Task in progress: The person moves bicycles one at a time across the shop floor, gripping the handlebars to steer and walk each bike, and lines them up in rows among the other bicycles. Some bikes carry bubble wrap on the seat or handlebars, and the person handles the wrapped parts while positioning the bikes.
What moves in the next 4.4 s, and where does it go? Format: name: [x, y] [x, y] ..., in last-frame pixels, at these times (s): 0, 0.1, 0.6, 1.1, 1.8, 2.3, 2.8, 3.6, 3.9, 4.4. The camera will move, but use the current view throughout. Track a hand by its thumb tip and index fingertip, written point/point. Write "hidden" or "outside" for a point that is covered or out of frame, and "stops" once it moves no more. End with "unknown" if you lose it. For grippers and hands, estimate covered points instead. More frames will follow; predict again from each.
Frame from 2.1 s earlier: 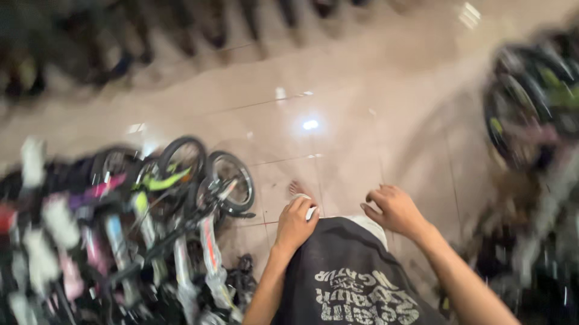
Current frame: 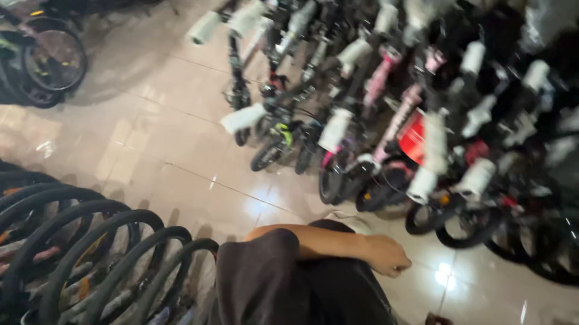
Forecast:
left hand: [397, 276]/[397, 271] [416, 286]/[415, 282] outside outside outside outside outside outside outside outside

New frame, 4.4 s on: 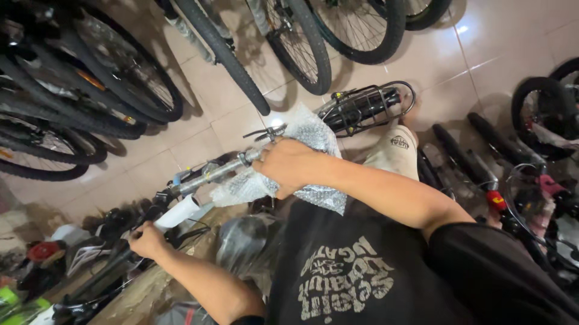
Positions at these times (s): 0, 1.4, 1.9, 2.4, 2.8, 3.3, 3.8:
silver folding bike with blue head tube and bubble-wrapped seat: [237, 162] [346, 110] [413, 80] [437, 64] [478, 55] [559, 14] outside
left hand: [145, 224]/[141, 230] [336, 172]/[307, 160] [326, 173]/[287, 152] [404, 146]/[393, 122] [479, 168]/[483, 118] outside outside
right hand: [285, 195]/[264, 167] [522, 72]/[493, 31] outside outside outside outside outside

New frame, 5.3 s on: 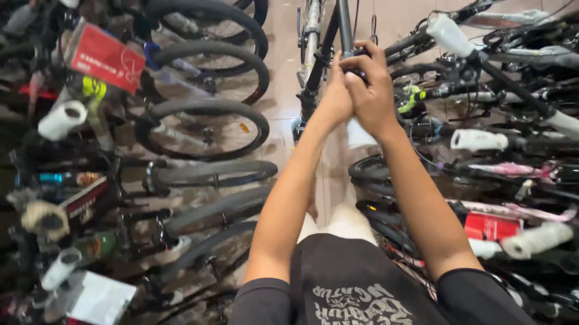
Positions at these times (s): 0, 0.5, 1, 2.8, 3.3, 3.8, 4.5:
silver folding bike with blue head tube and bubble-wrapped seat: [313, 36] outside outside outside outside outside outside
left hand: [359, 72]/[338, 40] outside outside outside outside outside outside
right hand: [351, 80]/[346, 69] outside outside outside outside outside outside

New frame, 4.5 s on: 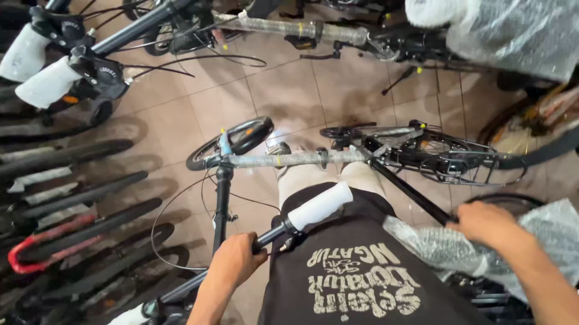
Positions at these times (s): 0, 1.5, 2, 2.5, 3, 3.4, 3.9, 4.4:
silver folding bike with blue head tube and bubble-wrapped seat: [326, 158] [329, 135] [329, 135] [329, 135] [329, 135] [330, 135] [330, 139] [327, 122]
silver folding bike with bubble-wrapped seat: [321, 32] [310, 39] [300, 41] [311, 45] stops
left hand: [264, 253]/[252, 250] [149, 85]/[125, 89] [130, 87]/[104, 88] [131, 89]/[106, 85] [208, 140]/[187, 118] [275, 211]/[261, 223] [278, 212]/[260, 215] [255, 199]/[247, 193]
right hand: [449, 232]/[466, 227] [557, 33]/[563, 7] [536, 31]/[540, 6] [542, 34]/[546, 10] [556, 53]/[551, 37] [474, 162]/[490, 148] [470, 205]/[480, 199] [466, 195]/[475, 183]

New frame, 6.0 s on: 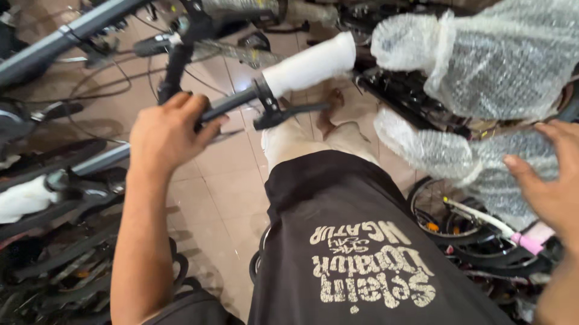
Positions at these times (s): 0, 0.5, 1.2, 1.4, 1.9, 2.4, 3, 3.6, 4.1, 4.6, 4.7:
silver folding bike with blue head tube and bubble-wrapped seat: [280, 61] [324, 72] [322, 72] [326, 74] [319, 79] [296, 73] [321, 79] stops
pink folding bike with white-wrapped grips: [536, 239] [536, 239] [536, 239] [536, 239] [536, 239] [536, 239] [536, 239] [536, 239] [536, 239] outside outside
left hand: [225, 119]/[201, 109] [226, 99]/[199, 91] [223, 93]/[200, 86] [219, 91]/[193, 90] [186, 107]/[165, 99] [187, 94]/[172, 83] [334, 162]/[344, 160] [469, 194]/[477, 194] [488, 195]/[492, 193] outside outside
right hand: [503, 156]/[532, 132] [504, 151]/[521, 135] [509, 135]/[518, 123] [503, 136]/[518, 129] [412, 168]/[464, 142] [418, 163]/[460, 131] [368, 207]/[372, 202] [459, 283]/[462, 285] unknown

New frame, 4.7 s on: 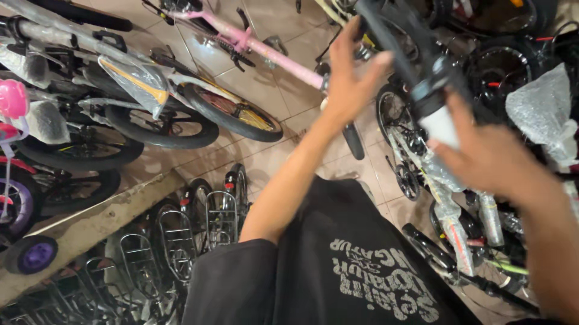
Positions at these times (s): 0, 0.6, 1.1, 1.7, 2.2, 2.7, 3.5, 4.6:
pink folding bike with white-wrapped grips: [252, 43] [283, 94] [295, 143] [301, 162] [316, 196] [328, 199] [329, 248] [321, 313]
left hand: [377, 62]/[347, 28] [380, 106]/[352, 70] [388, 166]/[360, 135] [405, 250]/[385, 217] [450, 242]/[430, 217] [451, 315]/[433, 282] outside outside
right hand: [435, 145]/[458, 91] [402, 237]/[409, 177] [409, 309]/[403, 241] [437, 199]/[379, 187] [452, 147]/[434, 141] [463, 223]/[446, 210] outside [366, 156]/[365, 139]

